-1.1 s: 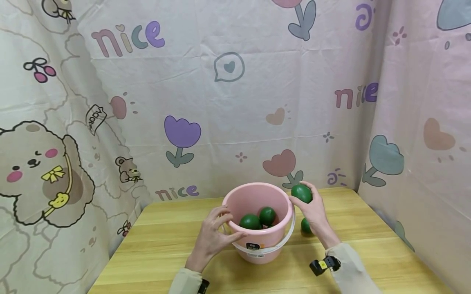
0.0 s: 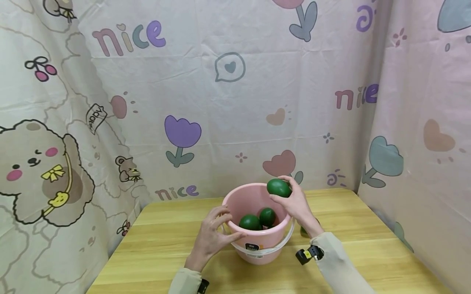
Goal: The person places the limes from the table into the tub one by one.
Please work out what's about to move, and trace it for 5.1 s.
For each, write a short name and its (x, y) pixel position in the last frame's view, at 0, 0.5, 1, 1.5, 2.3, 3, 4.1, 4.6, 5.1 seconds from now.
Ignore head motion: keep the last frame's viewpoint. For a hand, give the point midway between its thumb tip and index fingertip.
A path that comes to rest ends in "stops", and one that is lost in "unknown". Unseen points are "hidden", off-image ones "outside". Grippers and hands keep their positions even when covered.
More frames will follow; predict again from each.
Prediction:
green lime: (279, 188) (268, 190) (253, 208) stops
green lime: (307, 229) (307, 229) (307, 229) (307, 229) (307, 229) (307, 229) (310, 225) (310, 226) (314, 216)
right hand: (270, 187) (266, 188) (269, 189) (279, 189) (300, 201) (307, 215) (306, 224) (306, 225) (306, 218)

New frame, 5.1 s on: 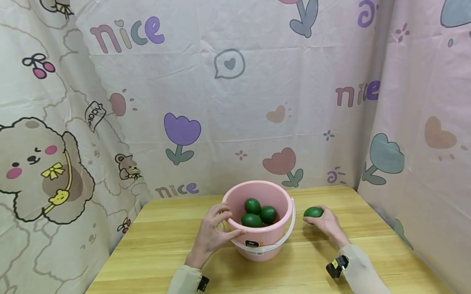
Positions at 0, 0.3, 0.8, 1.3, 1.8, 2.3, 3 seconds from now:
green lime: (313, 214) (313, 209) (309, 201) (304, 191) (293, 188) (280, 185) (266, 200)
right hand: (306, 216) (306, 210) (302, 201) (297, 191) (287, 185) (272, 185) unknown

